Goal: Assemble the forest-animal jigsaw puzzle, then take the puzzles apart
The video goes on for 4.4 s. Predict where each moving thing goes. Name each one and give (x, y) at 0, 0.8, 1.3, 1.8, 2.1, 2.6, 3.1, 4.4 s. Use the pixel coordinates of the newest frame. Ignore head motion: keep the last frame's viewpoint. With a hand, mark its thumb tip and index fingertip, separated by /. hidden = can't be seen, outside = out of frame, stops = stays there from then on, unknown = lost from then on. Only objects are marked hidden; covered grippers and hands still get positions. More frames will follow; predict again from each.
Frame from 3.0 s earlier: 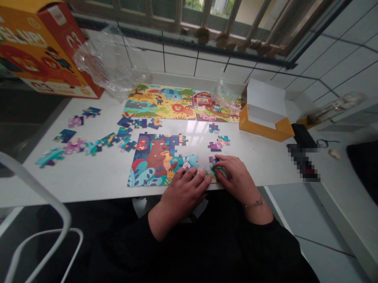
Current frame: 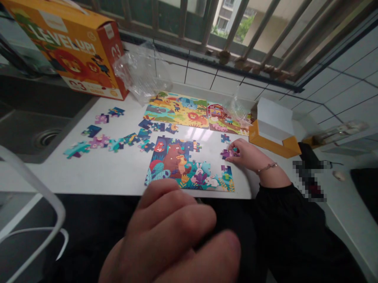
teal and pink puzzle piece: (235, 149) hidden hidden hidden hidden hidden (234, 148) (218, 154)
left hand: (190, 247)/(208, 241) (206, 188)/(207, 185) stops
right hand: (227, 158)/(231, 153) (227, 159)/(219, 154) (225, 161)/(220, 152) (225, 162)/(220, 152) (225, 162)/(221, 153) (225, 162)/(221, 153) (236, 144)/(237, 146) (224, 156)/(215, 149)

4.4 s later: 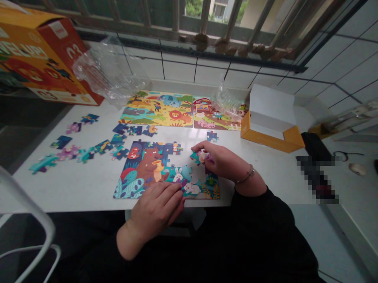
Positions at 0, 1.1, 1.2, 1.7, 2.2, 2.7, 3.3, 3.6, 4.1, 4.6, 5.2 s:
dark blue puzzle piece: (212, 136) (212, 136) (212, 136) (212, 136) (212, 136) (212, 139) (212, 140) (210, 144) (205, 150) (206, 148) (205, 158)
right hand: (206, 159)/(194, 152) (205, 167)/(199, 156) (205, 167)/(199, 157) (204, 160)/(204, 155) (219, 140)/(217, 133) (213, 146)/(215, 135) (215, 136)/(219, 136) (212, 141)/(213, 136) (206, 147)/(209, 146) (205, 152)/(206, 140) (204, 154)/(205, 151)

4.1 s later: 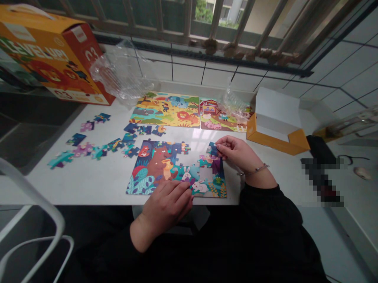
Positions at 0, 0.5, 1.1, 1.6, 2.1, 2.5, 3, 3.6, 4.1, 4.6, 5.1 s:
dark blue puzzle piece: (213, 149) (215, 148) (213, 158) (211, 156) (229, 144) stops
navy and teal puzzle piece: (131, 151) (131, 151) (131, 151) (131, 151) (131, 151) (131, 151) (131, 151) (131, 151) (125, 161) (125, 161) (133, 163)
left hand: (191, 196)/(192, 193) (191, 196)/(192, 194) (191, 196)/(192, 192) (191, 197)/(192, 194) (158, 177)/(161, 171) (118, 156)/(114, 142) (111, 157)/(114, 149) (131, 160)/(126, 154) (122, 165)/(119, 160) (119, 162)/(118, 161) (128, 164)/(126, 162)
right hand: (214, 147)/(216, 147) (214, 152)/(214, 141) (213, 154)/(212, 151) (212, 153)/(211, 150) (234, 143)/(234, 142) (234, 144)/(235, 143) (234, 145)/(235, 144) stops

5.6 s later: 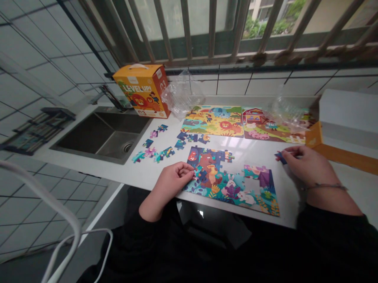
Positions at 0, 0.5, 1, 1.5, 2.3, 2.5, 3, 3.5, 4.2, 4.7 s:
navy and teal puzzle piece: (200, 175) (215, 176) (233, 191) stops
light pink puzzle piece: (151, 152) (151, 152) (151, 152) (154, 153) (159, 155) stops
left hand: (196, 173)/(193, 172) (210, 175)/(205, 174) (214, 187)/(212, 190) (160, 158)/(155, 153) (160, 166)/(160, 159) (170, 163)/(173, 157) (181, 164)/(181, 159) (192, 181)/(190, 185) (149, 165)/(150, 150) (146, 169)/(144, 158)
right hand: (282, 154)/(285, 156) (283, 153)/(284, 154) (281, 152)/(283, 154) (284, 152)/(285, 153) (281, 154)/(283, 156) (280, 154)/(283, 156) (281, 154)/(282, 157) (281, 154)/(283, 156) (313, 147)/(314, 146) (314, 147)/(317, 145)

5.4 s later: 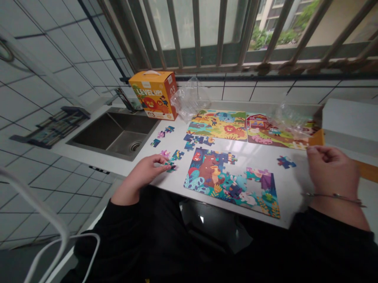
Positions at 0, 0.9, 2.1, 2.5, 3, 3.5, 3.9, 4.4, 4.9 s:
turquoise puzzle piece: (169, 165) (186, 164) (254, 181) (253, 182) (253, 182) (254, 184) (254, 183) (256, 183) (257, 181)
left hand: (172, 166)/(164, 167) (192, 165)/(185, 165) (247, 210)/(252, 193) (248, 210)/(251, 194) (247, 210)/(252, 194) (247, 210)/(252, 194) (246, 211)/(252, 194) (258, 214)/(255, 188) (261, 215)/(257, 188)
right hand: (307, 151)/(309, 152) (285, 150)/(281, 151) (257, 183)/(254, 179) (258, 184)/(255, 179) (256, 186)/(252, 181) (260, 180)/(257, 180) (257, 179)/(254, 177) (257, 176)/(255, 178) (250, 168)/(250, 168)

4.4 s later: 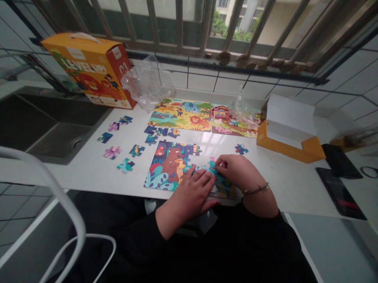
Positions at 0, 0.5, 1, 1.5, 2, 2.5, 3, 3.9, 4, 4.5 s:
left hand: (219, 203)/(217, 179) (221, 203)/(218, 178) (221, 203)/(218, 178) (221, 203)/(218, 179) (221, 204)/(218, 179) (221, 204)/(219, 179) (222, 205)/(220, 178) (161, 179)/(159, 165) (150, 174)/(145, 160) (120, 174)/(118, 167)
right hand: (218, 167)/(218, 169) (213, 159)/(214, 159) (213, 159)/(214, 158) (209, 162)/(212, 158) (210, 162)/(212, 159) (218, 156)/(217, 155) (220, 162)/(220, 162) (212, 171)/(211, 166) (202, 180)/(201, 172) (195, 187)/(197, 180)

